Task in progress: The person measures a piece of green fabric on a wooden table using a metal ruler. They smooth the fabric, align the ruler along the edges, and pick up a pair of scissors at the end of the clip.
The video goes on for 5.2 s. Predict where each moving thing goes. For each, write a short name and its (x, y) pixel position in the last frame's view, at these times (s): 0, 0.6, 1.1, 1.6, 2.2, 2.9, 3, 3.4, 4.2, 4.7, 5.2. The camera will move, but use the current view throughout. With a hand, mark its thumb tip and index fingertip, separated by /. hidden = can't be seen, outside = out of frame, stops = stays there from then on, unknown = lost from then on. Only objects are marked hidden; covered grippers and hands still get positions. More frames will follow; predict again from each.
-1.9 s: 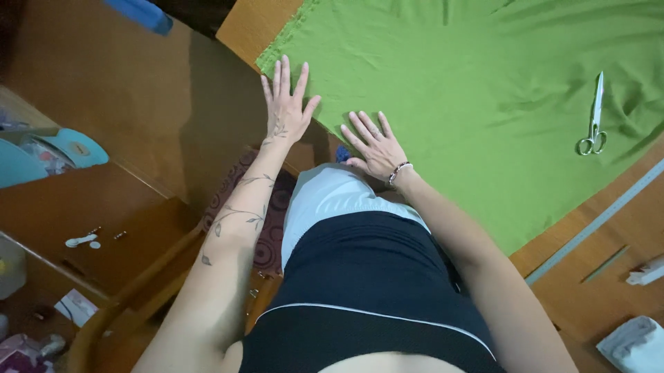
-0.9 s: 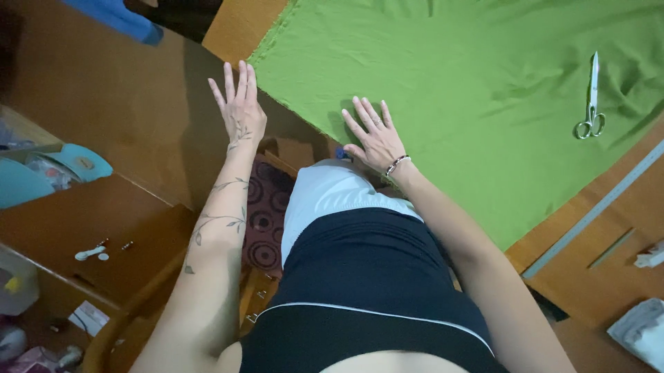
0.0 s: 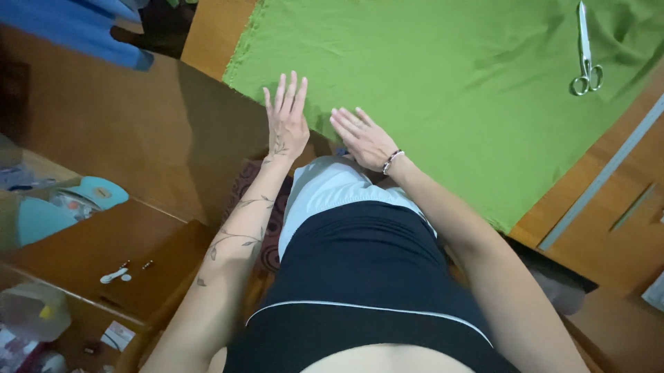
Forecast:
metal ruler: (608, 168) (608, 168) (608, 168) (608, 168) (608, 168) (608, 168) (608, 168) (608, 168) (625, 153) (629, 151) (592, 134)
left hand: (296, 109)/(306, 79) (387, 135)/(401, 123) (427, 194)/(452, 165) (419, 184)/(443, 166) (433, 196)/(444, 166) (462, 215)/(494, 186) (458, 214)/(492, 186) (468, 221)/(498, 189) (429, 214)/(431, 206) (445, 213)/(449, 209) (479, 216)/(481, 210)
right hand: (345, 145)/(329, 120) (532, 186)/(549, 168) (436, 202)/(448, 176) (443, 198)/(440, 179) (446, 207)/(468, 180) (472, 221)/(493, 192) (472, 221)/(492, 192) (475, 225)/(503, 193) (572, 203)/(595, 209) (576, 206)/(581, 206) (530, 187)/(542, 180)

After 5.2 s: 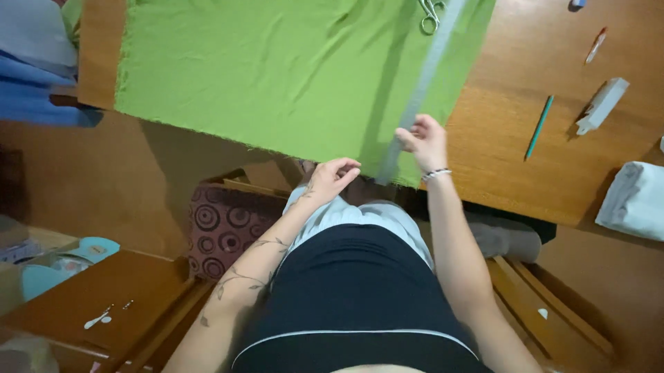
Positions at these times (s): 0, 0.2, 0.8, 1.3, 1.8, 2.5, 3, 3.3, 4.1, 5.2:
metal ruler: (434, 62) (396, 58) (401, 50) (270, 16) outside outside (167, 0) (168, 3) outside (404, 50)
left hand: (356, 171)/(359, 165) (353, 171)/(356, 164) (359, 174)/(359, 171) (248, 149)/(257, 151) (156, 109)/(155, 115) (157, 110)/(155, 120) (164, 112)/(156, 123) (163, 112)/(155, 123) (156, 108)/(153, 118) (369, 167)/(364, 174)
right hand: (396, 130)/(409, 121) (370, 128)/(381, 120) (373, 125)/(383, 117) (262, 12)/(270, 0) outside outside outside outside outside (420, 4)/outside

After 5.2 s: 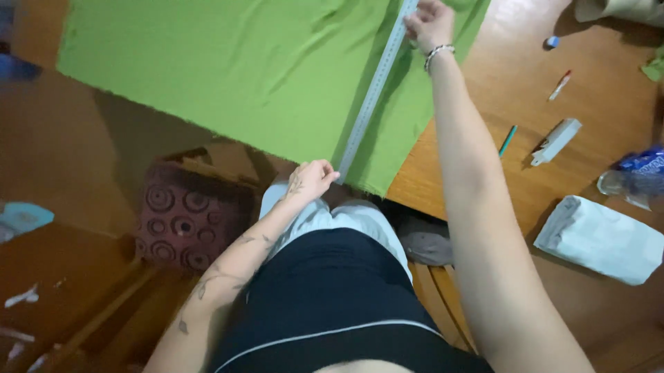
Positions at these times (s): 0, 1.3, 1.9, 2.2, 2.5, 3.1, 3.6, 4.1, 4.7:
metal ruler: (387, 60) (354, 34) (347, 28) (346, 2) (339, 10) (351, 12) (417, 44) (410, 50) (403, 48)
metal scissors: hidden (413, 1) (415, 8) (419, 0) outside outside stops
left hand: (338, 172)/(332, 178) (337, 128)/(342, 116) (329, 137)/(332, 124) (327, 136)/(327, 123) (321, 134)/(326, 123) (331, 132)/(331, 118) (369, 132)/(372, 122) (369, 133)/(372, 122) (364, 136)/(365, 123)
right hand: (408, 15)/(415, 7) (407, 14)/(417, 4) (408, 26)/(422, 5) (415, 24)/(421, 23) outside outside (412, 135)/(412, 132) (395, 152)/(410, 131) (398, 150)/(416, 126)

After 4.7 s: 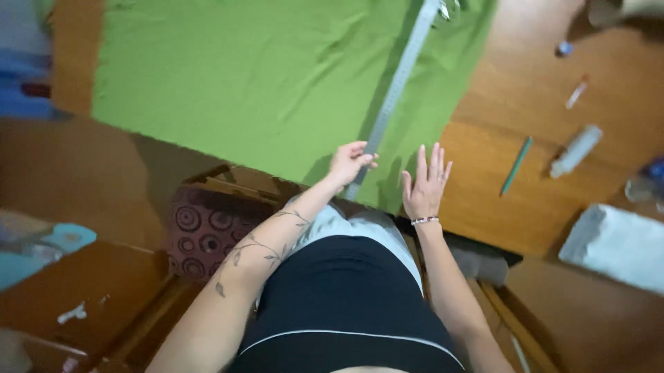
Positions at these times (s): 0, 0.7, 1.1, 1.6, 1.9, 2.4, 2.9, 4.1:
metal ruler: (404, 70) (376, 41) stops
green fabric: (290, 78) (290, 78) (290, 78) outside outside outside (245, 10) (271, 37)
left hand: (371, 157)/(371, 144) (292, 143)/(293, 130) outside outside outside outside outside (153, 55)/(134, 25)
right hand: (403, 172)/(421, 147) (333, 116)/(339, 102) (241, 82)/(246, 72) (205, 50)/(205, 40) (198, 58)/(201, 49) (208, 63)/(213, 56) (224, 74)/(228, 65) (370, 153)/(398, 136)

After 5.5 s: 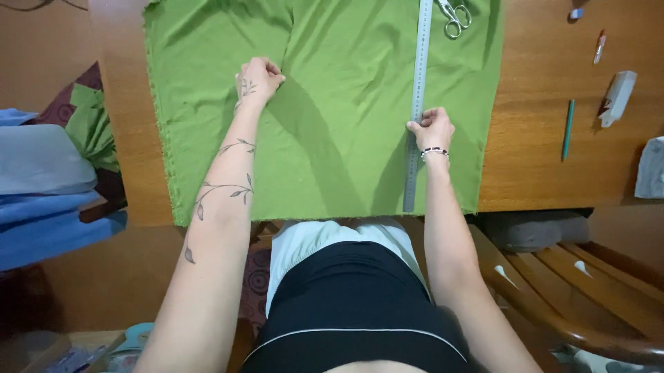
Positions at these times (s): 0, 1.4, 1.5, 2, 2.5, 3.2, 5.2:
metal ruler: (419, 88) (465, 98) (465, 96) (458, 106) (444, 98) (499, 112) (454, 120)
metal scissors: (449, 12) hidden hidden hidden hidden hidden (573, 86)
green fabric: (327, 98) (328, 121) (329, 120) (324, 144) stops
left hand: (284, 78)/(280, 76) (270, 73)/(268, 71) (269, 75)/(267, 72) (305, 169)/(307, 138) (301, 192)/(306, 162) (398, 176)/(402, 167) (454, 138)/(451, 123)
right hand: (408, 124)/(424, 116) (461, 138)/(465, 136) (461, 140)/(464, 138) (455, 135)/(458, 134) (441, 126)/(445, 122) (490, 135)/(497, 129) (563, 78)/(585, 73)

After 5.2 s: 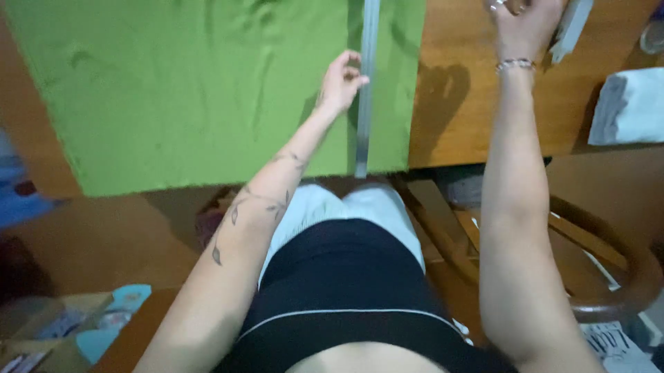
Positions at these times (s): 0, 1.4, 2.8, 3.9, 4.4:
metal ruler: (368, 57) (375, 72) (393, 73) (394, 67) (395, 66)
metal scissors: (506, 5) (519, 85) (481, 120) (476, 121) (473, 99)
left hand: (367, 79)/(363, 61) (371, 76)/(374, 58) (388, 77)/(390, 65) stops
right hand: outside (500, 106)/(514, 118) (476, 147)/(502, 142) (472, 149)/(496, 144) (479, 123)/(486, 122)

